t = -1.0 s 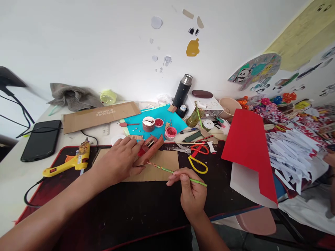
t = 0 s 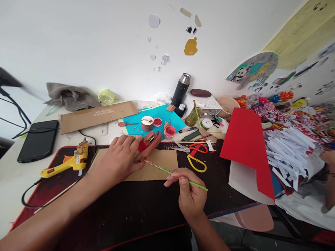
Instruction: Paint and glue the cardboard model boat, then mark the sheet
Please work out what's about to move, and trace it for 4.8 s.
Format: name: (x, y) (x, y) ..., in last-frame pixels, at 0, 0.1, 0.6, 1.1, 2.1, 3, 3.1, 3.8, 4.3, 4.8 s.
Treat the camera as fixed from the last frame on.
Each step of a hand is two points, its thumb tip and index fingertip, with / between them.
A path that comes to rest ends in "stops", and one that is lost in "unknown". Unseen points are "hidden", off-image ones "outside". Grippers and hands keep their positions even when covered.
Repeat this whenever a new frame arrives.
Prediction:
green paintbrush: (175, 175) (174, 175) (175, 173) (175, 173) (173, 171) (178, 167) (181, 166) (173, 169) (172, 169) (177, 161)
left hand: (141, 158)/(144, 137) (141, 158)/(144, 138) (142, 158)/(145, 137) (142, 158)/(145, 137) (143, 158)/(144, 138) (142, 158)/(143, 138) (142, 158)/(143, 138) (143, 158)/(143, 138) (142, 158)/(143, 138) (134, 157)/(143, 140)
right hand: (181, 175)/(170, 178) (179, 175)/(168, 178) (181, 173)/(170, 175) (181, 172)/(171, 175) (179, 169)/(169, 172) (185, 165)/(175, 169) (187, 165)/(177, 169) (180, 167)/(170, 171) (180, 166)/(170, 170) (184, 157)/(174, 162)

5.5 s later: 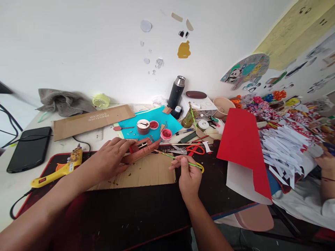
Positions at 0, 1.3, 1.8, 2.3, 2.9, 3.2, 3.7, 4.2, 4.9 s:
green paintbrush: (178, 160) (182, 156) (181, 156) (183, 155) (184, 154) (183, 155) (180, 161) (167, 167) (162, 169)
left hand: (126, 160)/(136, 145) (126, 160)/(135, 145) (126, 161)/(135, 145) (126, 161)/(136, 145) (125, 161)/(136, 145) (126, 161)/(136, 146) (126, 161)/(136, 145) (126, 161)/(136, 144) (120, 164)/(136, 142)
right hand: (184, 155)/(175, 160) (188, 153)/(179, 157) (187, 153)/(179, 157) (188, 152)/(181, 155) (189, 151)/(181, 154) (188, 152)/(180, 155) (187, 157)/(178, 161) (173, 165)/(164, 168) (166, 166)/(157, 170)

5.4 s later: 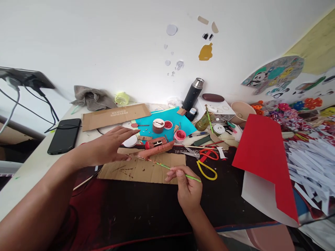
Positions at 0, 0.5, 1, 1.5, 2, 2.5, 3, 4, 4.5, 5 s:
green paintbrush: (173, 169) (178, 167) (195, 162) (201, 160) (202, 161) (202, 160) (202, 161) (204, 159) (204, 159) (200, 155)
red-brown cardboard model boat: (155, 147) (155, 147) (155, 147) (156, 146) (157, 146) (155, 146) (156, 150) (154, 158) (154, 161) (154, 157)
left hand: (132, 155)/(139, 130) (128, 143)/(129, 124) (145, 158)/(146, 133) (150, 157)/(154, 140) (150, 153)/(157, 140) (145, 155)/(156, 140) (154, 154)/(156, 148) (149, 182)/(157, 174) (148, 187)/(155, 174) (149, 180)/(157, 174)
right hand: (181, 168)/(171, 171) (186, 165)/(176, 169) (208, 159)/(196, 163) (216, 157)/(204, 160) (217, 158)/(204, 161) (216, 158)/(204, 161) (215, 158)/(204, 162) (216, 154)/(212, 161) (215, 153)/(211, 162) (214, 151)/(205, 157)

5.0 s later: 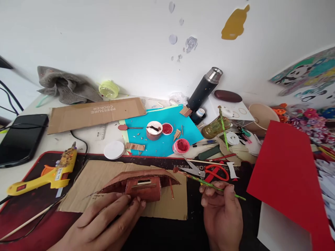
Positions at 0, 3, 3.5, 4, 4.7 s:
green paintbrush: (208, 184) (211, 177) (222, 187) (263, 158) (223, 130)
red-brown cardboard model boat: (142, 185) hidden (144, 176) (144, 160) (144, 160)
right hand: (231, 184)/(216, 187) (234, 172)/(217, 178) (231, 183)/(209, 177) (257, 153)/(242, 140) (229, 138)/(220, 127)

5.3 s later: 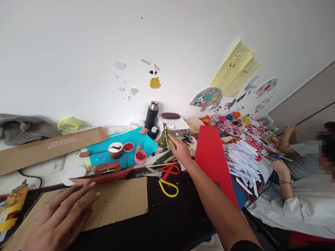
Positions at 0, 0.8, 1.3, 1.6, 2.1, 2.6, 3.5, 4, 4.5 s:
red-brown cardboard model boat: (106, 174) (106, 174) (106, 174) (106, 174) (106, 174) (109, 173) (107, 179) (107, 183) (108, 193)
right hand: (172, 143)/(166, 135) (176, 128)/(173, 125) (171, 128)/(169, 123) (175, 125)/(174, 122) (153, 173)/(149, 173) (155, 176)/(153, 177) (146, 185)/(143, 188) (112, 195)/(114, 192) (119, 187)/(121, 190)

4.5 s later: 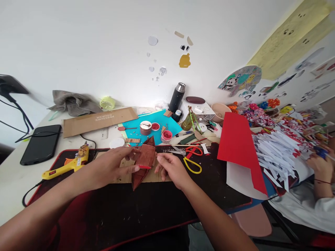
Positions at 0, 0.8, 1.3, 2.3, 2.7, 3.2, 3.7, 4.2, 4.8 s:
small red-brown model oar: (127, 128) (127, 128) (127, 128) (127, 128) (127, 128) (127, 128) (119, 124) (129, 165) (130, 160)
left hand: (140, 165)/(139, 157) (146, 194)/(150, 170) (145, 194)/(151, 170) (102, 134)/(104, 134) (125, 128)/(126, 126) (128, 130)/(126, 124) (119, 127)/(116, 128) (130, 170)/(126, 171) (129, 166)/(125, 164)
right hand: (155, 155)/(154, 159) (152, 149)/(155, 157) (163, 141)/(161, 147) (179, 155)/(177, 157) stops

